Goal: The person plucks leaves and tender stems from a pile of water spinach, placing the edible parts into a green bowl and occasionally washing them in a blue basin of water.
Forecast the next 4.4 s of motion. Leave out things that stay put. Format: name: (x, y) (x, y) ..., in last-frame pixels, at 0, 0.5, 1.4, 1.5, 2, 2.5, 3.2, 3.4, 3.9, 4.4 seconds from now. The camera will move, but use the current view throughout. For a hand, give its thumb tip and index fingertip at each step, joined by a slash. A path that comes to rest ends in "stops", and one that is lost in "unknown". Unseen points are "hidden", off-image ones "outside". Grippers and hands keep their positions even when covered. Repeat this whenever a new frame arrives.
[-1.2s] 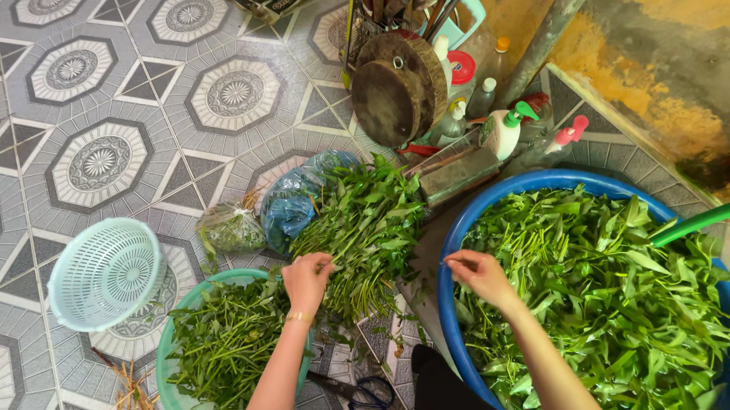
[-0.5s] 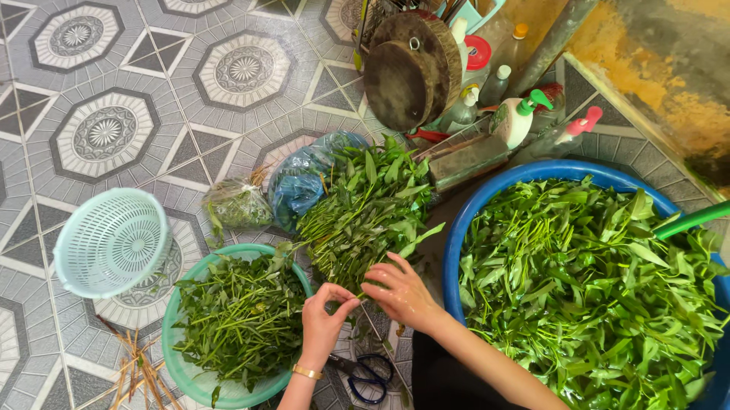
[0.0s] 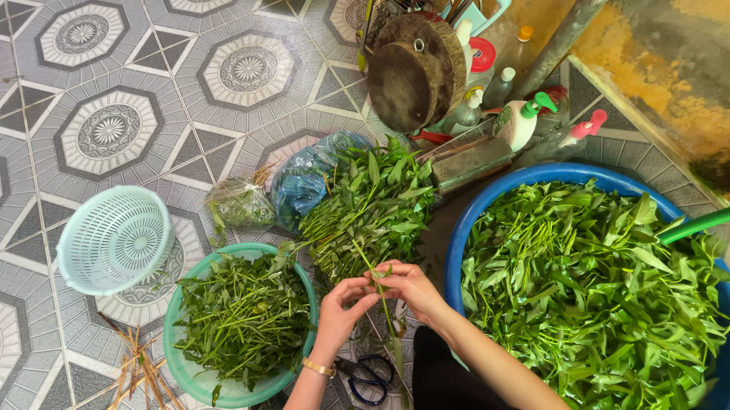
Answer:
water spinach stem: (380, 287) (376, 300) (403, 298) (406, 297) (447, 283) hidden hidden hidden hidden hidden
water spinach stem: hidden hidden hidden hidden (379, 232) (399, 273) (404, 313) (427, 312) (428, 291) hidden
water spinach stem: hidden hidden hidden hidden hidden hidden hidden (342, 226) (355, 256) (406, 274)
left hand: (374, 298)/(369, 283) (349, 283)/(349, 264) (323, 246)/(324, 244) (329, 245)/(329, 241) (337, 282)/(337, 279) (340, 305)/(344, 306) (310, 237)/(308, 235) (312, 253)/(310, 251) (325, 295)/(328, 289) (331, 301)/(332, 299)
right hand: (380, 276)/(374, 275) (373, 292)/(367, 293) (396, 273)/(391, 277) (398, 274)/(393, 278) (383, 273)/(377, 262) (363, 294)/(360, 286) (409, 267)/(401, 274) (416, 254)/(408, 268) (377, 276)/(373, 269) (376, 292)/(359, 275)

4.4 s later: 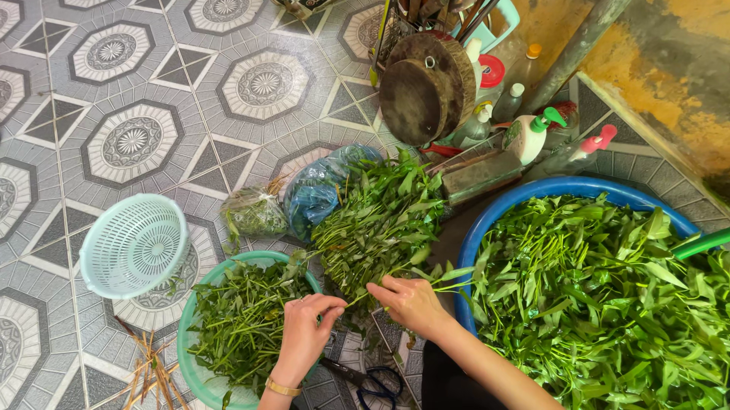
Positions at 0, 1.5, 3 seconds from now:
water spinach stem: (416, 285) (418, 290) (433, 290)
right hand: (386, 303)/(369, 285) (374, 312)/(362, 296) (374, 308)/(359, 288)

